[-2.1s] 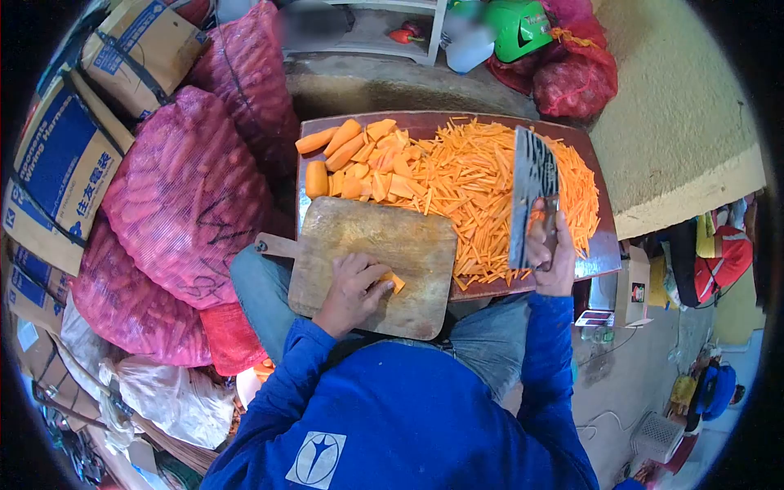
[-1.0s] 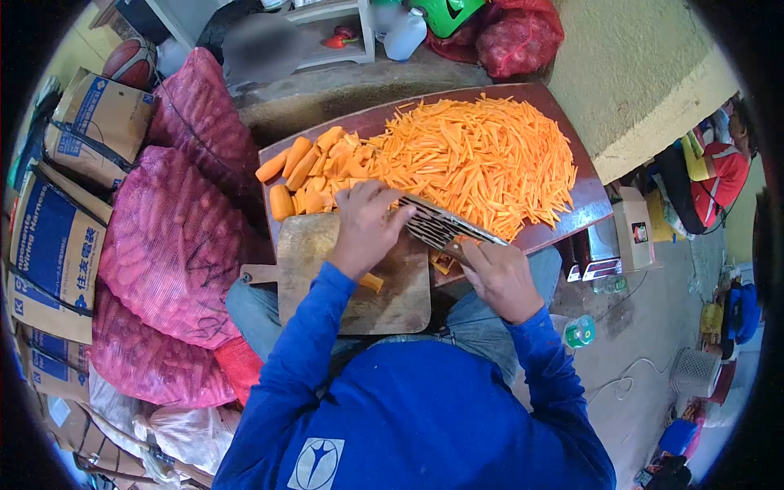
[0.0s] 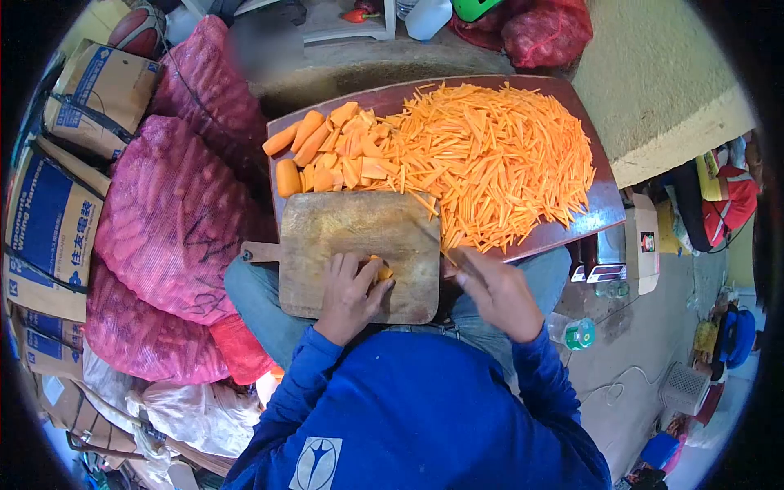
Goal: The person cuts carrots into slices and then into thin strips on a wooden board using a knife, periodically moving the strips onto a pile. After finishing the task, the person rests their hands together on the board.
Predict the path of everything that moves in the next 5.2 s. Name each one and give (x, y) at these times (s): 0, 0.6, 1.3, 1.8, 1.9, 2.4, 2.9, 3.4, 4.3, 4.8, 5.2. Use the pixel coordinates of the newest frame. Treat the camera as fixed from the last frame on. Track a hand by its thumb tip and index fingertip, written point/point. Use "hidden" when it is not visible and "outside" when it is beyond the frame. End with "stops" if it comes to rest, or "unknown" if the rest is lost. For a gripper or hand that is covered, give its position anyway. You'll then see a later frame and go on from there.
cleaver with patterned blade and wooden handle: (439, 247) (419, 262) (409, 264) (408, 270) (401, 261) (396, 257) (392, 253) (391, 248) (455, 210) (448, 229) (418, 253)
small stack of carrot slices: (381, 269) (400, 256) (397, 257) (393, 255) (394, 256) (397, 256) (394, 252) (387, 254) hidden hidden hidden
left hand: (386, 285)/(379, 263) (402, 271)/(398, 252) (392, 278)/(397, 256) (391, 280)/(396, 258) (391, 280)/(395, 257) (391, 285)/(393, 261) (392, 283)/(395, 260) (390, 276)/(391, 260) (383, 245)/(379, 233) (424, 178)/(416, 143) (379, 174)/(373, 149)
right hand: (461, 280)/(462, 248) (441, 298)/(441, 264) (429, 308)/(428, 269) (428, 309)/(425, 277) (421, 303)/(419, 270) (418, 298)/(417, 266) (415, 291)/(413, 258) (415, 288)/(413, 256) (472, 254)/(478, 223) (464, 272)/(466, 247) (440, 289)/(437, 266)

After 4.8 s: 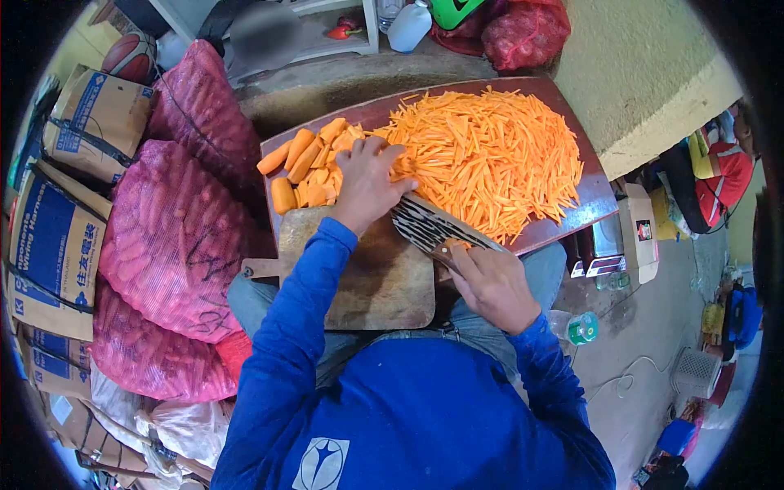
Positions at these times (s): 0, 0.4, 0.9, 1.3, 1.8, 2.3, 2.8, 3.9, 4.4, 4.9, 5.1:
cleaver with patterned blade and wooden handle: (437, 233) (411, 258) (399, 254) (402, 254) (402, 254) (400, 254) (400, 254) (384, 273) (368, 264) stops
small stack of carrot slices: hidden hidden hidden (342, 155) (342, 183) (344, 222) (347, 265) (384, 276) (376, 266) stops
left hand: (412, 186)/(402, 153) (369, 186)/(361, 162) (351, 161)/(354, 139) (345, 154)/(347, 144) (350, 182)/(350, 174) (345, 215)/(347, 208) (358, 287)/(351, 270) (380, 291)/(380, 268) (377, 290)/(380, 270) stops
right hand: (456, 274)/(455, 248) (435, 292)/(429, 269) (415, 296)/(408, 271) (481, 271)/(477, 251) (438, 307)/(436, 272) (433, 299)/(415, 270) (433, 293)/(419, 266) (414, 310)/(408, 277) (398, 304)/(394, 276) (399, 310)/(395, 280) (392, 304)/(388, 276)

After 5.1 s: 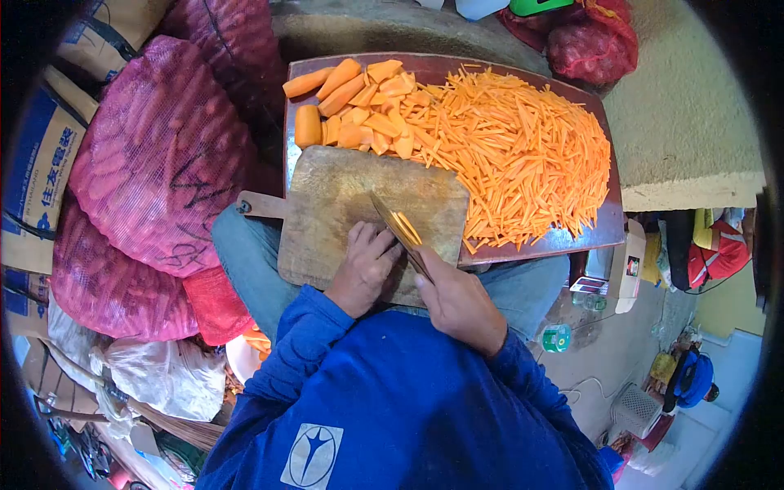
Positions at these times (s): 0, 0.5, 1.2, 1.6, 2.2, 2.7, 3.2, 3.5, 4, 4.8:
cleaver with patterned blade and wooden handle: (402, 236) (397, 229) (401, 238) (399, 235) (403, 239) (406, 241) (402, 235) (409, 268) (511, 146) (437, 231)
left hand: (393, 265)/(405, 241) (393, 264)/(404, 238) (396, 261)/(402, 242) (391, 265)/(398, 241) (389, 262)/(395, 242) (388, 258)/(392, 241) (384, 253)/(386, 240) (349, 236)/(348, 222) (369, 254)/(371, 228) (411, 259)/(398, 217)
right hand: (419, 282)/(420, 250) (422, 277)/(419, 247) (422, 279)/(420, 250) (421, 275)/(418, 248) (423, 281)/(419, 254) (426, 282)/(422, 255) (422, 279)/(419, 252) (440, 297)/(435, 269) (524, 183)/(526, 164) (454, 245)/(446, 213)

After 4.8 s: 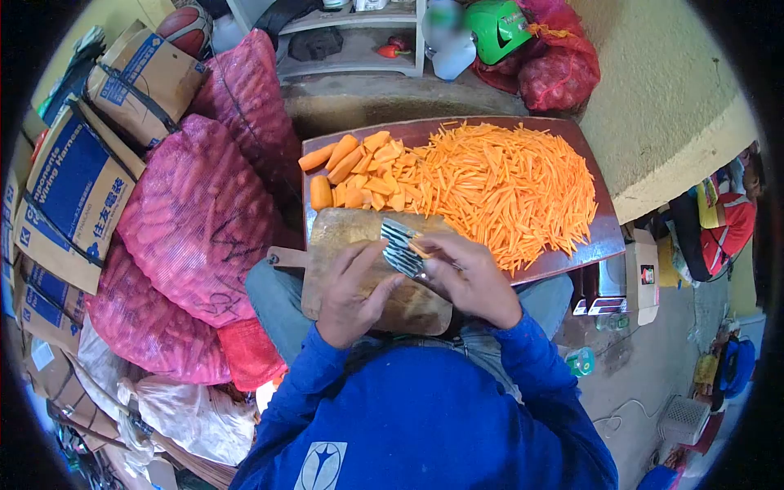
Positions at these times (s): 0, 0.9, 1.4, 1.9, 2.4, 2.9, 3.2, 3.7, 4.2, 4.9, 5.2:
left hand: (398, 280)/(382, 247) (400, 309)/(396, 295) (289, 225)/(281, 207) (201, 8)/(196, 4) (415, 347)/(381, 258) (495, 353)/(519, 337) (501, 318)/(533, 336) (359, 176)/(394, 192) (353, 170)/(386, 183) (366, 225)/(399, 231) (347, 173)/(380, 183)
right hand: (429, 264)/(420, 241) (429, 247)/(419, 237) (515, 156)/(506, 135) outside (398, 324)/(373, 269) (399, 405)/(352, 398) (394, 348)/(355, 343) (361, 179)/(336, 174) (357, 179)/(332, 173) (372, 236)/(337, 232) (346, 180)/(319, 175)

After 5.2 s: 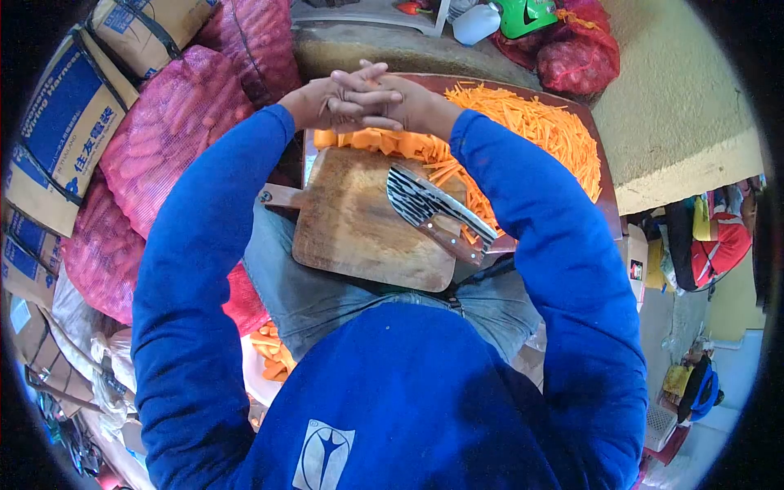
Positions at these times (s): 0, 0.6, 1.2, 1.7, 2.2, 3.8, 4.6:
left hand: (356, 113)/(392, 127) (368, 110)/(405, 116) (370, 112)/(404, 115) (370, 160)/(405, 164) (391, 236)/(426, 256) (412, 295)/(411, 234) (392, 320)/(452, 285)
right hand: (358, 118)/(330, 108) (369, 103)/(335, 95) (372, 106)/(337, 99) (382, 167)/(348, 171) (397, 245)/(364, 244) (397, 299)/(379, 259) (433, 251)/(436, 249)

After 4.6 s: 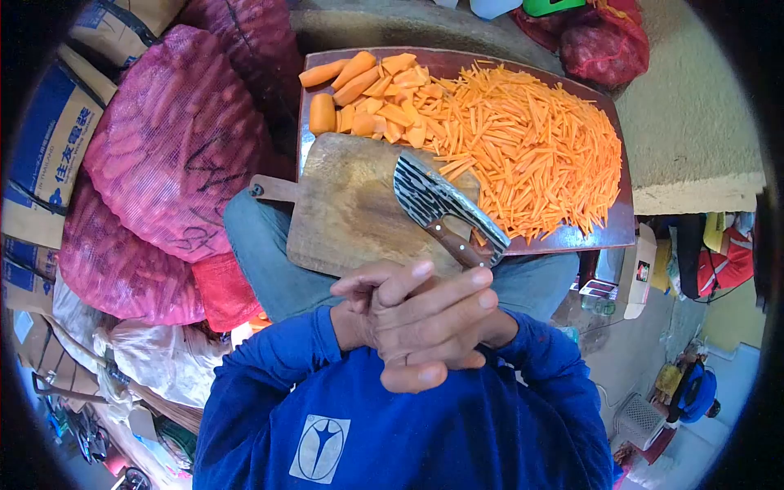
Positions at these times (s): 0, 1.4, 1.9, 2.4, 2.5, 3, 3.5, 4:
left hand: (393, 379)/(463, 382) (460, 432)/(483, 379) (402, 478)/(435, 389) (454, 460)/(485, 394) (457, 459)/(488, 393) (386, 441)/(418, 338) (461, 451)/(454, 405) (435, 208)/(422, 147)
right hand: (442, 275)/(446, 286) (368, 345)/(350, 301) (360, 433)/(320, 400) (359, 420)/(323, 398) (360, 417)/(323, 398) (358, 403)/(331, 395) (353, 390)/(326, 384) (428, 289)/(434, 243)

